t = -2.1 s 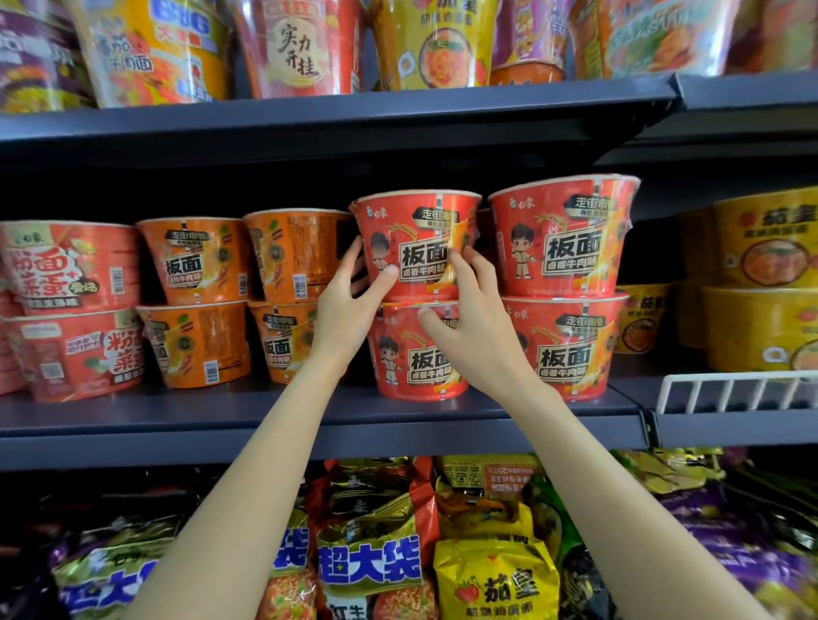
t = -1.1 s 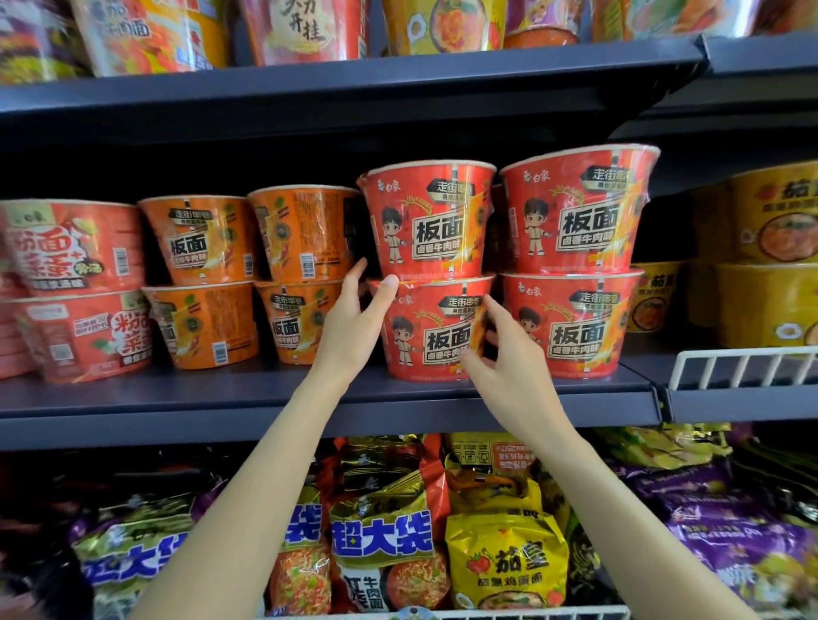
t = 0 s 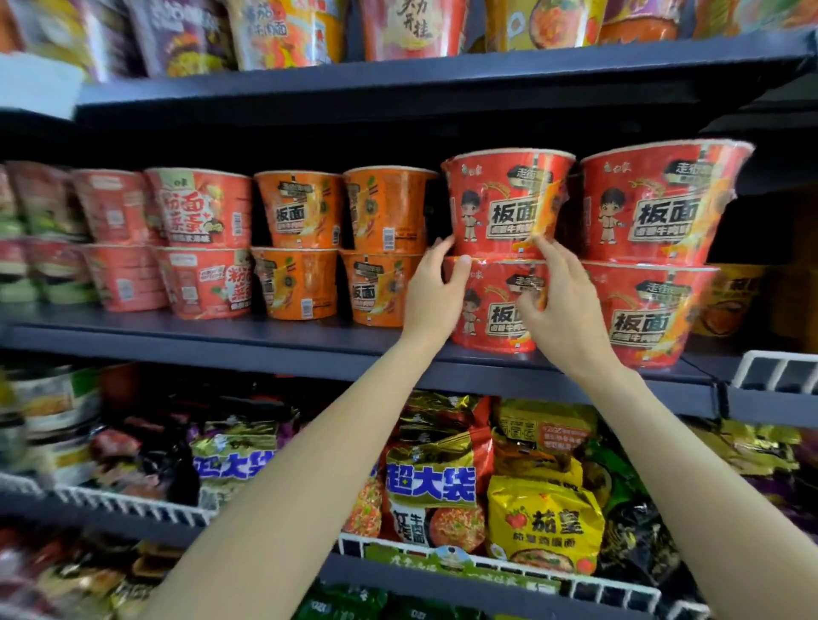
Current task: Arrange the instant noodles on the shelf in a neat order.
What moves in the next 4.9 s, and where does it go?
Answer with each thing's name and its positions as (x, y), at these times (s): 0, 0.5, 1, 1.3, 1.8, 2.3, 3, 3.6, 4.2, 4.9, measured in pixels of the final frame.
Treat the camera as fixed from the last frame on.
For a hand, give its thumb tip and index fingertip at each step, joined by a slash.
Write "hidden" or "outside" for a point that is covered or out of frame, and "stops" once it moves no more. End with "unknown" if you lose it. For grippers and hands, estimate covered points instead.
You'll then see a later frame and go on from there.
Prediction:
red Banmian noodle bowl: (500, 306) (498, 305) (498, 309) (498, 306) (517, 306) stops
orange Banmian noodle bowl: (387, 208) (387, 208) (387, 208) (387, 208) (387, 208) (376, 205) (381, 203) (372, 200) (368, 201) (366, 202)
orange Banmian noodle bowl: (378, 288) (378, 288) (378, 288) (378, 288) (361, 285) (354, 292) (358, 294) (353, 296) (347, 294) (300, 287)
left hand: (468, 251)/(454, 234) (465, 238)/(451, 222) (472, 251)/(459, 221) (467, 258)/(459, 224) (338, 287)/(333, 245) (330, 290)/(329, 239) (351, 284)/(327, 240) (331, 236)/(329, 203) (344, 245)/(333, 206) (251, 256)/(251, 230)
right hand: (521, 287)/(540, 234) (511, 273)/(552, 222) (511, 271)/(546, 217) (502, 276)/(543, 221) (381, 287)/(406, 243) (368, 289)/(420, 243) (383, 297)/(417, 259) (381, 240)/(420, 190) (378, 265)/(409, 207) (311, 270)/(307, 241)

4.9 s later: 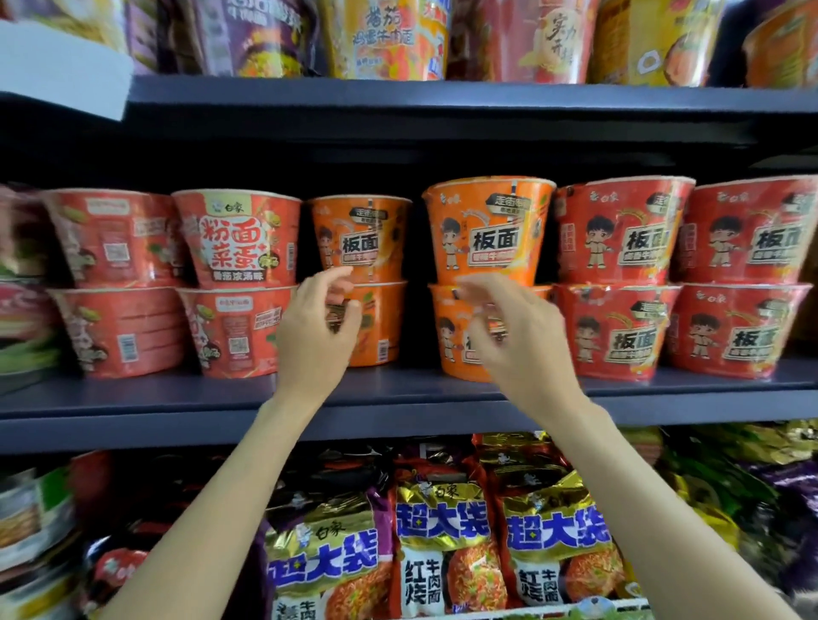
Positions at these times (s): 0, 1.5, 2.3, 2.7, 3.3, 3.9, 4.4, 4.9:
orange Banmian noodle bowl: (372, 325) (372, 325) (370, 334) (367, 334) (359, 333) (345, 333) stops
left hand: (353, 297)/(350, 265) (350, 253)/(323, 203) (347, 284)/(309, 210) (354, 304)/(309, 225) (343, 291)/(299, 240) (336, 273)/(313, 226) (170, 300)/(151, 263) (191, 337)/(180, 276)
right hand: (473, 310)/(457, 277) (365, 266)/(408, 211) (381, 294)/(414, 240) (383, 300)/(412, 249) (383, 293)/(423, 239) (342, 308)/(384, 243) (284, 328)/(284, 288) (214, 342)/(275, 286)

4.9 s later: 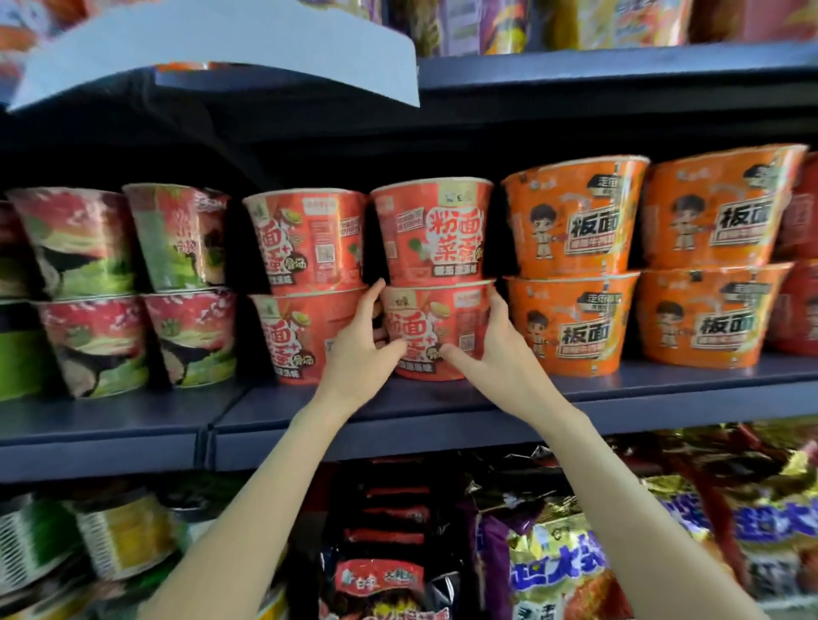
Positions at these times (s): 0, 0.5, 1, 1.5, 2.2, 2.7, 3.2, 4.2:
left hand: (405, 338)/(384, 275) (422, 325)/(382, 280) (434, 330)/(386, 282) (415, 324)/(385, 281) (407, 236)/(377, 210) (409, 271)/(386, 234) (417, 278)/(385, 231) (263, 283)/(263, 280)
right hand: (439, 341)/(483, 280) (462, 333)/(493, 282) (472, 329)/(495, 281) (470, 338)/(494, 283) (450, 267)/(477, 214) (459, 281)/(485, 224) (457, 285)/(480, 227) (274, 331)/(340, 278)

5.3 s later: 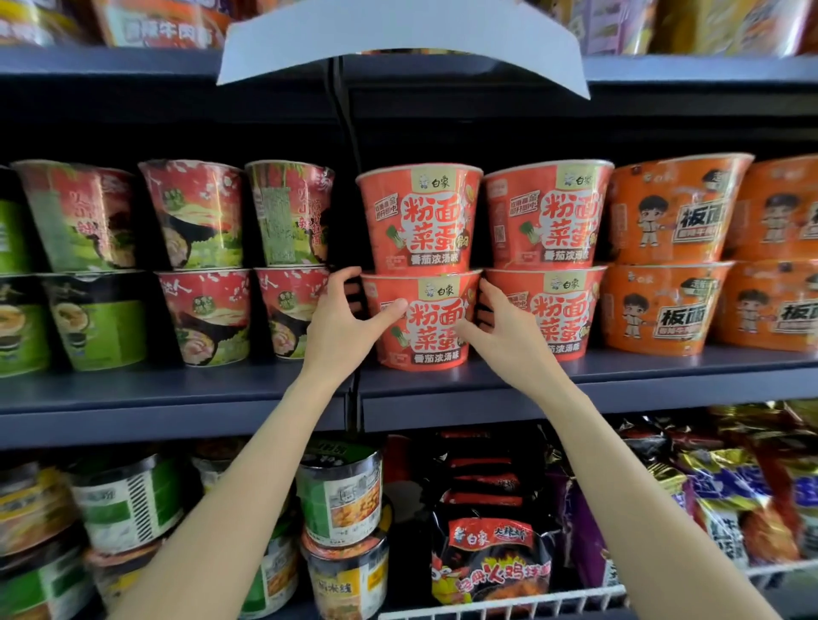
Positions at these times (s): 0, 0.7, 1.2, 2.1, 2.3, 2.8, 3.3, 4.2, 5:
pink tomato noodle bowl: (423, 321) (422, 325) (420, 325) (451, 320) stops
left hand: (402, 297)/(361, 264) (414, 264)/(376, 212) (400, 272)/(373, 230) (279, 325)/(249, 259) (267, 327)/(242, 259) (289, 327)/(254, 254) (294, 330)/(244, 251) (240, 221)/(239, 199) (240, 226)/(239, 193)
right hand: (453, 317)/(473, 271) (447, 263)/(473, 214) (442, 287)/(464, 232) (282, 313)/(340, 250) (272, 311)/(341, 248) (284, 329)/(344, 259) (303, 281)/(331, 233) (279, 226)/(317, 186) (293, 218)/(326, 184)

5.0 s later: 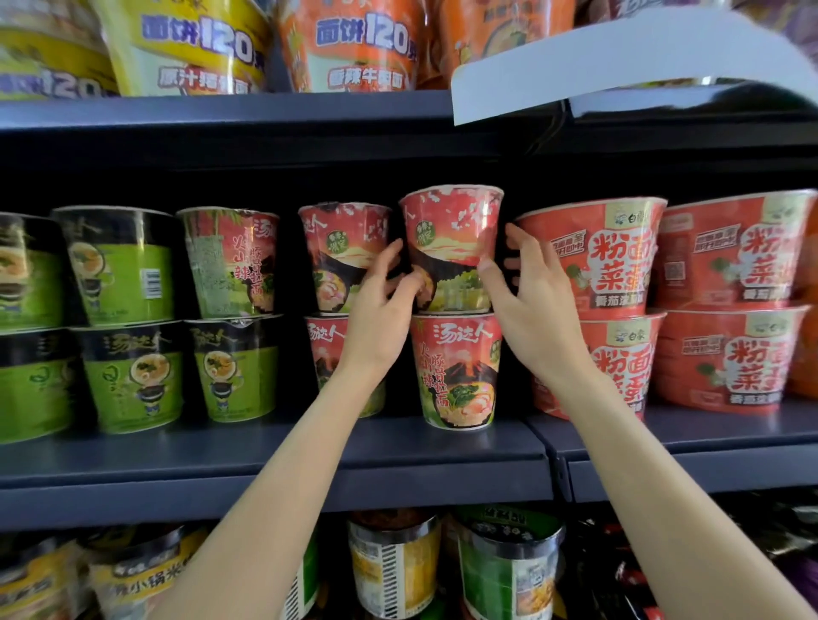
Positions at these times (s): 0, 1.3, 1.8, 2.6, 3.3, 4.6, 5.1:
red Tangdaren noodle cup: (330, 352) (330, 352) (330, 352) (337, 371) (347, 372) (365, 366) (365, 366)
left hand: (416, 268)/(407, 234) (423, 301)/(408, 274) (334, 314)/(341, 293) (313, 357)/(310, 304) (327, 362)/(310, 303) (188, 365)/(165, 312) (207, 372)/(184, 301)
right hand: (481, 259)/(504, 222) (475, 294)/(494, 255) (468, 324)/(459, 286) (334, 365)/(389, 307) (348, 357)/(398, 309) (224, 384)/(232, 322) (215, 369)/(274, 302)

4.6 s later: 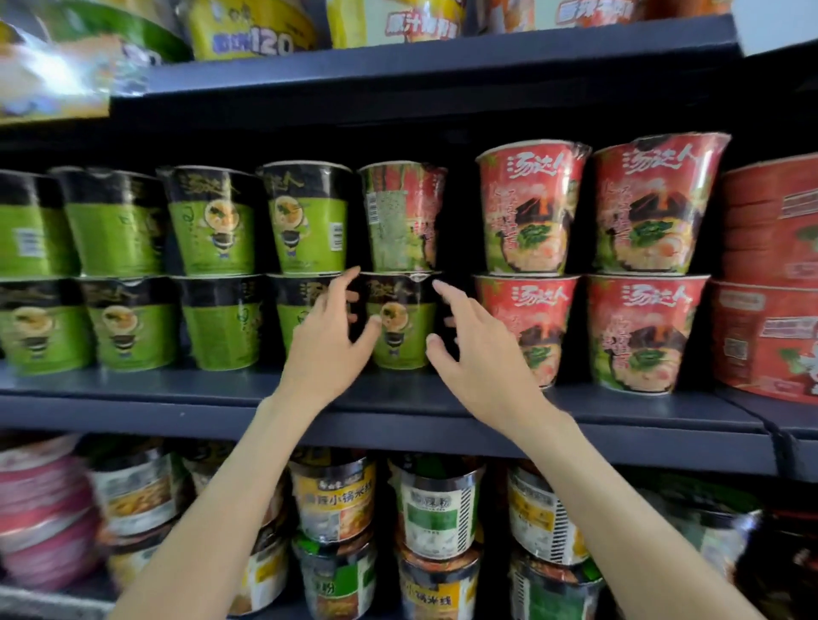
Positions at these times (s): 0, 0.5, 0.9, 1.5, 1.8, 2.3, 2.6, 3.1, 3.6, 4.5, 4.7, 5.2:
green and black noodle cup: (298, 311) (298, 311) (298, 311) (298, 311) (298, 311) (298, 311) (298, 311) (298, 311) (310, 320) (297, 325) stops
left hand: (379, 313)/(357, 263) (389, 320)/(368, 253) (375, 299)/(364, 240) (386, 226)/(382, 201) (371, 227)/(375, 204) (394, 259)/(377, 202) (396, 258)/(374, 203) (257, 278)/(257, 248) (297, 313)/(275, 257) (294, 313)/(271, 257) (267, 256)/(260, 219) (281, 256)/(273, 216)
right hand: (426, 331)/(429, 274) (402, 318)/(454, 257) (433, 317)/(470, 249) (390, 282)/(416, 221) (405, 263)/(444, 205) (413, 292)/(425, 239) (411, 290)/(421, 242) (330, 302)/(328, 258) (309, 325)/(359, 273) (309, 328)/(342, 270) (300, 272)/(317, 221) (307, 260)/(346, 207)

